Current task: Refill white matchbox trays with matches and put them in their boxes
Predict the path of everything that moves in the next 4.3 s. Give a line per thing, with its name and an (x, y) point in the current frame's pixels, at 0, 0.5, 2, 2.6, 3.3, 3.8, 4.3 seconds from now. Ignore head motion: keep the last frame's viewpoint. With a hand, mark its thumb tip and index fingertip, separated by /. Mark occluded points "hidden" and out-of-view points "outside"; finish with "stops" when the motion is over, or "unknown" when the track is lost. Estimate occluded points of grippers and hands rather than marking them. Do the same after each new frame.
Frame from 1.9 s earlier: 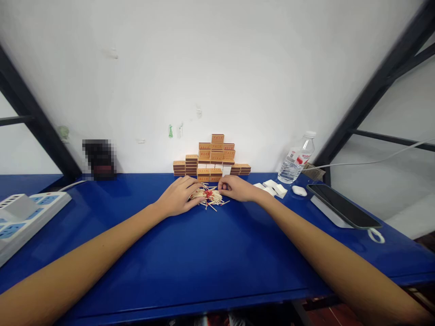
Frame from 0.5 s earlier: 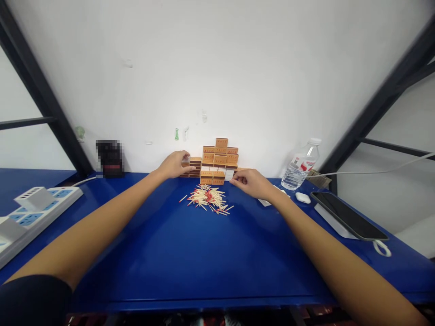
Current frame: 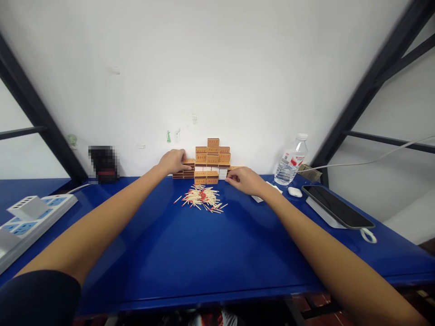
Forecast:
orange matchbox sleeve: (189, 161) (180, 158) (187, 190) (199, 188) (240, 164) (233, 165) (231, 166)
orange matchbox sleeve: (189, 165) (181, 163) (178, 210) stops
white matchbox tray: hidden hidden (176, 194) (185, 191) (183, 189) (183, 188) (159, 196)
left hand: (190, 169)/(184, 161) (183, 168)/(175, 166) (197, 198)/(192, 189) (193, 196)/(191, 188) (186, 195)/(184, 187) (186, 194)/(184, 186) (162, 200)/(158, 197)
right hand: (227, 179)/(231, 184) (227, 180)/(231, 184) (195, 186)/(194, 192) (204, 186)/(208, 193) (242, 162)/(246, 168) (237, 166)/(237, 170) (228, 176)/(230, 180)

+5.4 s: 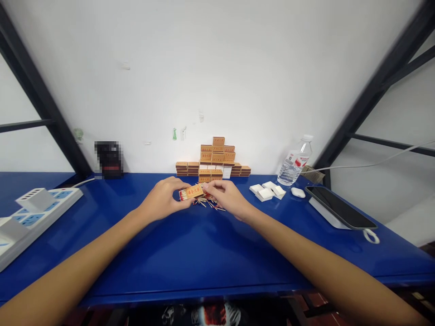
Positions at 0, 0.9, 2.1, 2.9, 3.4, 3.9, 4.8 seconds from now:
orange matchbox sleeve: (194, 191) (248, 163) stops
white matchbox tray: hidden (160, 194) (160, 194) (163, 195) (164, 193) (167, 188) (181, 186)
white matchbox tray: (184, 195) (203, 209) (203, 198) (215, 183) (211, 182) (209, 184) (238, 174)
left hand: (193, 200)/(194, 191) (202, 218)/(204, 204) (201, 210)/(201, 189) (164, 204)/(160, 196) (164, 200)/(161, 196) (167, 195)/(164, 190) (179, 193)/(178, 185)
right hand: (201, 186)/(203, 195) (252, 162)/(254, 167) (205, 193)/(214, 203) (217, 182)/(220, 184) (217, 184)/(217, 185) (218, 187)/(215, 184) (245, 173)/(246, 176)

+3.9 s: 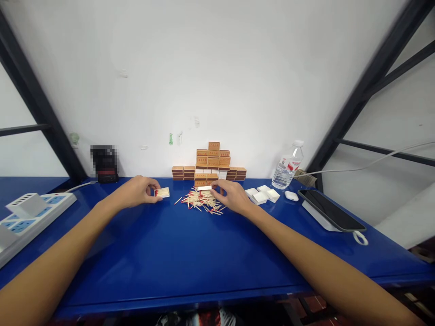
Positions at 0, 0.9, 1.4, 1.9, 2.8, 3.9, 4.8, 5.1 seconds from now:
white matchbox tray: (162, 193) (177, 191) (177, 193) (184, 193) (206, 185) (203, 182) (204, 187) (202, 190)
white matchbox tray: (205, 188) (233, 178) (251, 185) stops
left hand: (162, 199)/(160, 194) (175, 197)/(174, 189) (175, 199)/(176, 191) (182, 201)/(182, 190) (189, 201)/(190, 192) (184, 201)/(186, 198) stops
right hand: (213, 191)/(211, 188) (240, 177)/(241, 181) (255, 183)/(257, 186) (229, 179)/(228, 184) (208, 179)/(213, 189) (212, 184)/(207, 182) (213, 190)/(208, 187) (212, 193)/(206, 189)

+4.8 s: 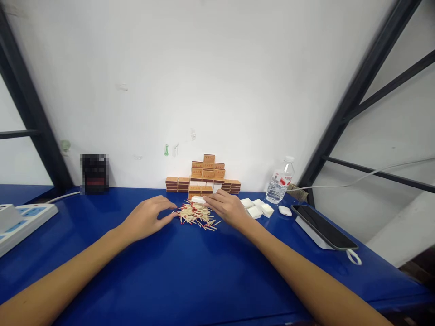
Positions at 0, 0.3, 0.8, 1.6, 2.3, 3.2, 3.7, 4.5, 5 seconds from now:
white matchbox tray: (198, 200) (196, 204) (207, 192) (260, 202) stops
orange matchbox sleeve: (171, 178) (171, 178) (171, 178) (171, 178) (172, 180) (156, 192) (189, 201) (197, 203) (240, 177)
orange matchbox sleeve: (171, 183) (171, 183) (171, 183) (171, 183) (172, 184) (146, 210) stops
left hand: (176, 213)/(178, 209) (175, 214)/(177, 210) (174, 214)/(176, 210) (175, 212)/(176, 209) (175, 185)/(171, 182) (164, 203)/(160, 197) (195, 209)/(193, 201) (199, 212)/(194, 199) (190, 207)/(185, 196)
right hand: (207, 204)/(203, 200) (207, 207)/(201, 203) (215, 189)/(212, 193) (260, 198)/(270, 204) (253, 193)/(253, 196) (229, 185)/(228, 190) (198, 199)/(196, 203) (200, 202)/(202, 208) (240, 177)/(243, 181)

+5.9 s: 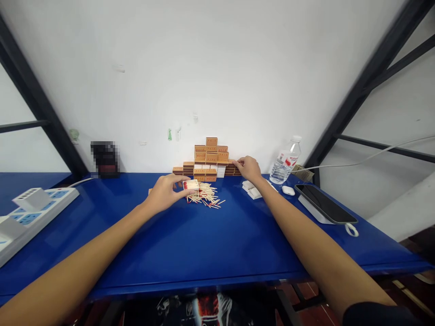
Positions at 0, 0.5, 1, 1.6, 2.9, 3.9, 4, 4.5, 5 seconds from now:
orange matchbox sleeve: (150, 191) (150, 191) (150, 191) (162, 191) (173, 186) (178, 187) (179, 187) (183, 184) (186, 185)
white matchbox tray: (191, 185) (195, 186) (207, 177) (203, 179) (210, 172) (250, 181) stops
left hand: (194, 191)/(191, 181) (197, 193)/(194, 176) (177, 190)/(174, 176) (167, 196)/(164, 192) (178, 190)/(177, 186) (182, 192)/(183, 184) (183, 192)/(184, 183) (190, 189)/(191, 181) (192, 190)/(194, 181)
right hand: (234, 163)/(236, 167) (203, 174)/(207, 186) (208, 173)/(214, 182) (208, 179)/(208, 183) (217, 171)/(216, 173) (256, 178)/(260, 181) (251, 173)/(252, 176) (193, 185)/(194, 185) (195, 181)/(196, 185)

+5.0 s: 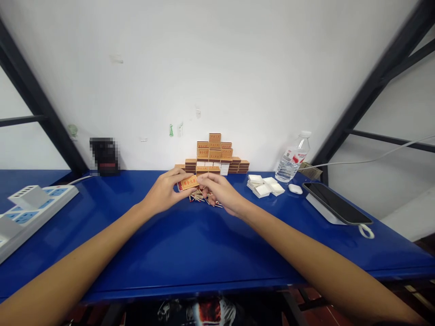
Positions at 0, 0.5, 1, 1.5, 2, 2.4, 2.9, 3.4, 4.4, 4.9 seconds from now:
orange matchbox sleeve: (190, 182) (198, 180) (246, 155) (248, 159) (243, 159) stops
white matchbox tray: (179, 187) (187, 181) (190, 176) (192, 179) (193, 181) (193, 182) (198, 187) (204, 177) (200, 180) (201, 177)
left hand: (194, 187)/(197, 177) (196, 190)/(194, 179) (192, 185)/(189, 173) (195, 187)/(190, 171) (195, 188)/(192, 172) (195, 189)/(192, 173) (198, 195)/(196, 176) (192, 187)/(191, 168) (190, 185)/(189, 170) (190, 186)/(189, 171)
right hand: (198, 178)/(199, 182) (202, 180)/(207, 185) (250, 156)/(251, 159) (251, 160)/(253, 162) (244, 158)/(250, 162) (247, 153)/(251, 158) (198, 179)/(204, 191) (205, 171)/(211, 179) (205, 183)/(205, 183) (205, 181)/(205, 180)

